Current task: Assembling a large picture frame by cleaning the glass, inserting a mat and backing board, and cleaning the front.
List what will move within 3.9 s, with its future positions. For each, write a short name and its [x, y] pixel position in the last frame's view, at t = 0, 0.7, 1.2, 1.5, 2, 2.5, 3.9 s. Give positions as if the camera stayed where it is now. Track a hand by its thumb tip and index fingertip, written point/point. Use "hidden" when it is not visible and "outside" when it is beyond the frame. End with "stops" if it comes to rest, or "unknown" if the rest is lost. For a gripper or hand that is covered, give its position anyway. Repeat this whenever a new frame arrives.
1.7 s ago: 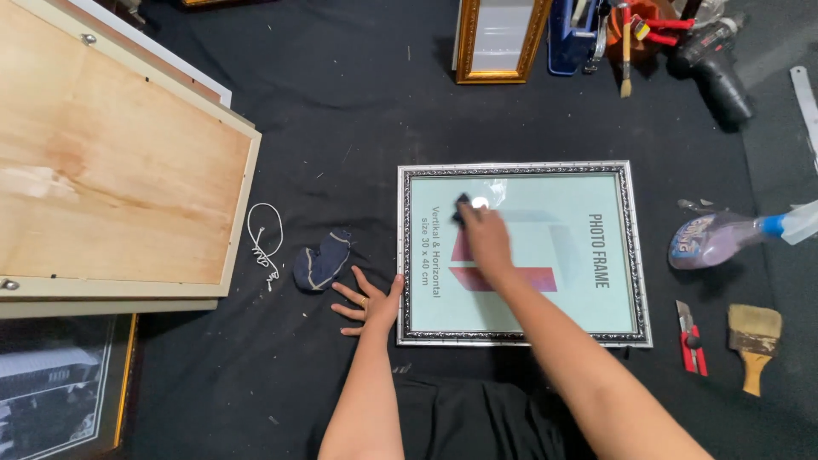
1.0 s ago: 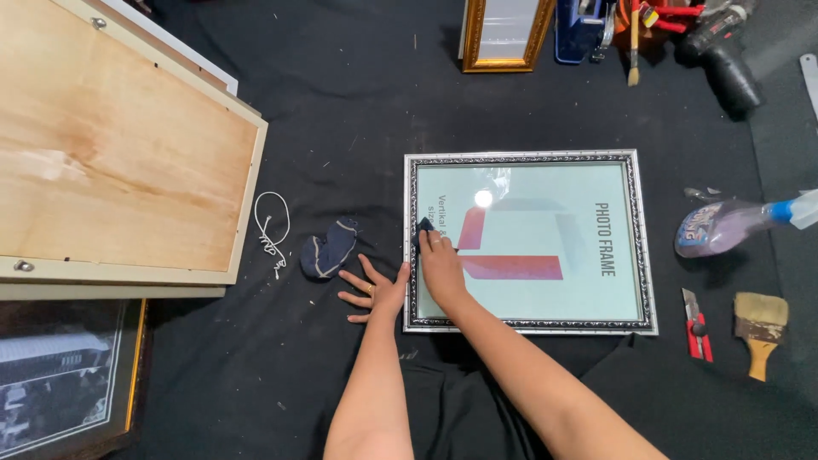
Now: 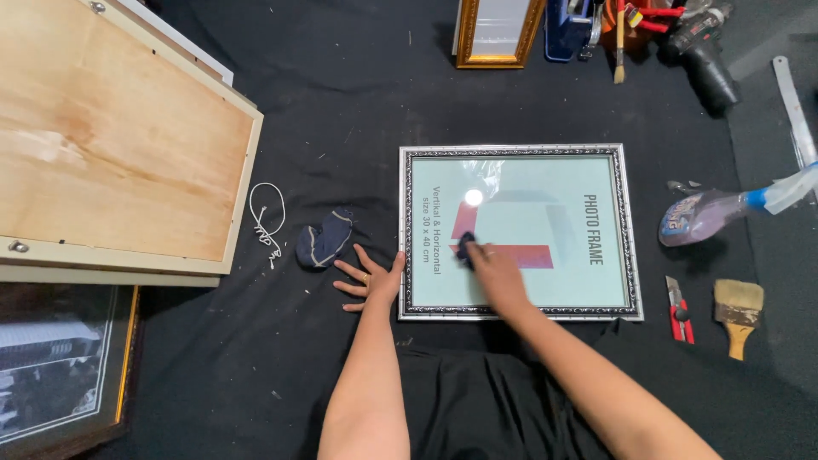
small dark navy wiping cloth: [467, 248] [437, 277] [520, 272] [415, 282] [418, 167] [545, 162] [439, 264]
right hand: [480, 264]/[467, 244] [457, 287]/[436, 275] [524, 290]/[521, 280] [425, 290]/[423, 290] [419, 171]/[418, 166] [550, 174]/[549, 165] [450, 281]/[441, 265]

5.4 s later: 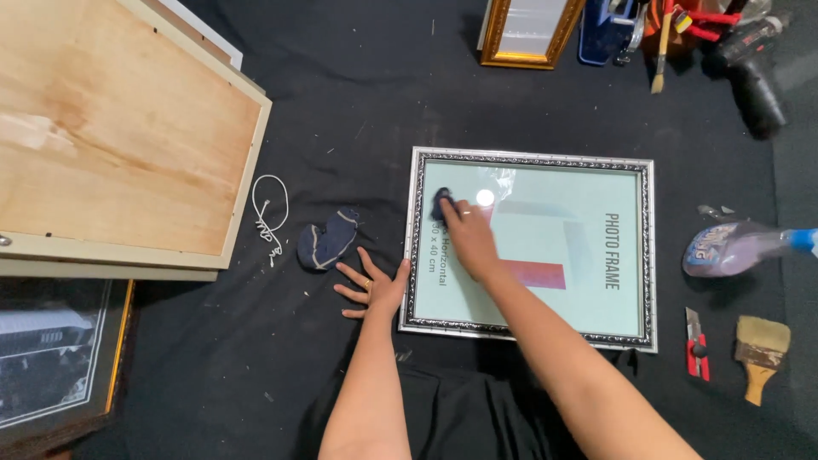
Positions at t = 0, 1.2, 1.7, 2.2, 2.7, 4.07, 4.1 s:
small dark navy wiping cloth: [442, 204] [434, 219] [432, 247] [453, 249] [478, 313] [545, 242] [544, 220]
left hand: [403, 257]/[358, 249] [407, 258]/[361, 249] [409, 257]/[364, 251] [408, 259]/[363, 251] [450, 281]/[451, 260] [537, 254]/[546, 248] [533, 236]/[545, 229]
right hand: [452, 223]/[441, 199] [444, 236]/[429, 217] [448, 252]/[433, 247] [475, 265]/[452, 252] [580, 348]/[573, 322] [621, 278]/[605, 268] [621, 278]/[605, 267]

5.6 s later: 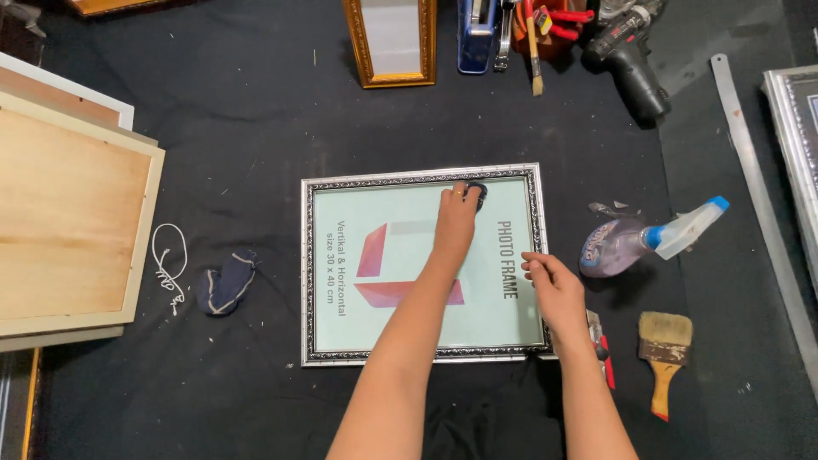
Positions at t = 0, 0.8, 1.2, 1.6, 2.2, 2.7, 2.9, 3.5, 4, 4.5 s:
small dark navy wiping cloth: [476, 194] [514, 200] [520, 216] [522, 208] [524, 335] [351, 324] [333, 312] [330, 200] [440, 187] [511, 201]
left hand: [472, 204]/[479, 192] [502, 228]/[516, 202] [520, 224]/[521, 218] [517, 222]/[525, 211] [512, 342]/[519, 339] [343, 335]/[349, 335] [327, 323]/[331, 324] [328, 199]/[323, 195] [448, 200]/[445, 186] [511, 219]/[516, 208]
right hand: [537, 267]/[524, 257] [560, 259]/[548, 246] [560, 256]/[549, 243] [566, 255]/[554, 244] [568, 256]/[557, 246] [553, 257]/[545, 251] [540, 270]/[555, 258] [536, 276]/[552, 256] [535, 274]/[552, 254] [542, 274]/[554, 256]

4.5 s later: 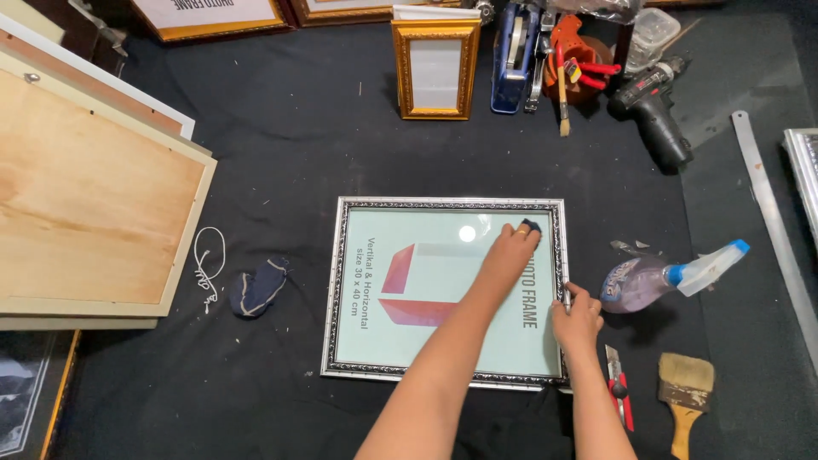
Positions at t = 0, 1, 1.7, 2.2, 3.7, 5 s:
small dark navy wiping cloth: [529, 230] [544, 289] [348, 303] [524, 352] [528, 342] [535, 357]
left hand: [527, 248]/[533, 238] [544, 312]/[557, 292] [351, 321]/[354, 309] [507, 360]/[518, 332] [333, 350]/[329, 322] [334, 337]/[330, 316]
right hand: [555, 303]/[568, 287] [560, 301]/[565, 290] [563, 309]/[570, 295] [522, 316]/[525, 316] [541, 339]/[534, 334] [547, 355]/[538, 347]

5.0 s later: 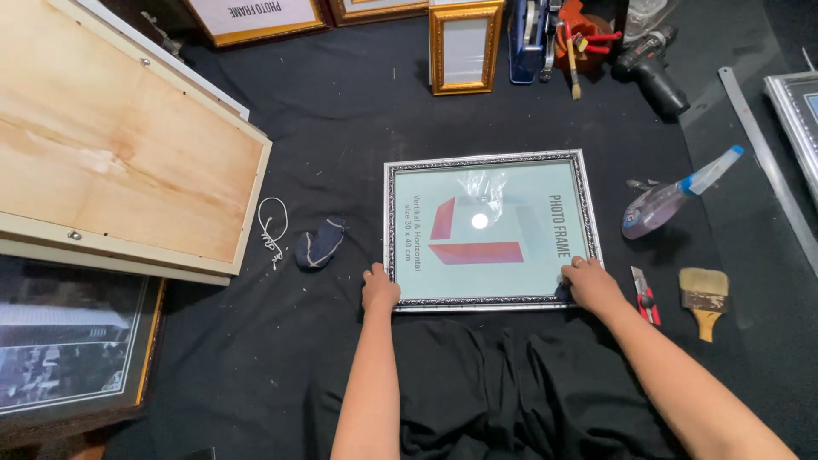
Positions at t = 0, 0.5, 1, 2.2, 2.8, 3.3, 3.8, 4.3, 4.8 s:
small dark navy wiping cloth: [566, 287] [409, 289] [516, 242] [523, 207] [400, 216] [408, 187] [521, 176] [544, 193] [559, 270]
left hand: [386, 286]/[379, 271] [384, 263]/[383, 272] [397, 276]/[381, 265] [389, 273]/[377, 251] [397, 264]/[381, 252] [396, 264]/[380, 252] [395, 263]/[379, 253] [396, 262]/[381, 251] [397, 270]/[378, 262]
right hand: [577, 284]/[568, 279] [423, 292]/[414, 287] [535, 251]/[517, 235] [536, 218]/[525, 200] [412, 236]/[401, 212] [412, 180]/[408, 178] [533, 174]/[523, 168] [562, 194]/[553, 186] [578, 271]/[562, 257]

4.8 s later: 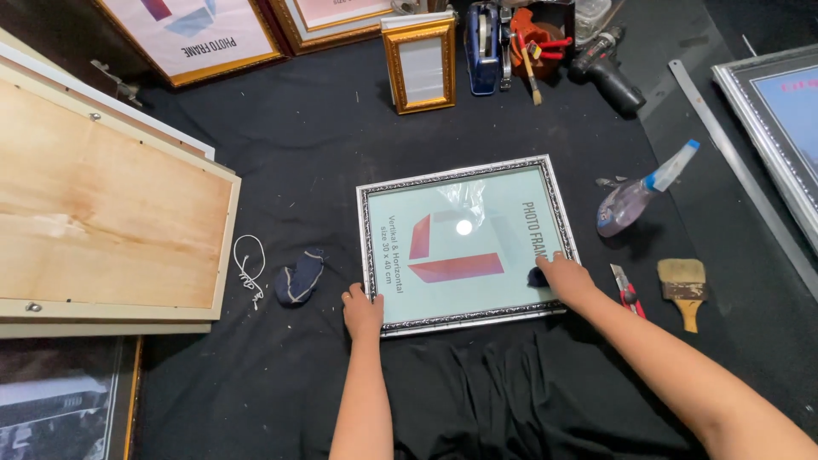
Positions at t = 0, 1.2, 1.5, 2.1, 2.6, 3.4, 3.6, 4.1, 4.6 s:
small dark navy wiping cloth: [538, 276] [544, 290] [509, 292] [478, 306] [398, 314] [372, 286] [366, 240] [360, 196] [367, 189]
left hand: [379, 294]/[358, 287] [369, 298]/[360, 300] [382, 311]/[371, 299] [468, 317]/[476, 303] [388, 317]/[396, 304] [369, 294]/[369, 288] [362, 248]/[364, 239] [360, 198]/[353, 192] [364, 182]/[362, 181]
right hand: [557, 275]/[540, 262] [548, 277]/[538, 280] [520, 290]/[510, 278] [504, 300]/[496, 285] [537, 264]/[532, 257] [559, 243]/[564, 236] [556, 246]/[567, 243] [554, 246]/[564, 238] [556, 244]/[562, 236]

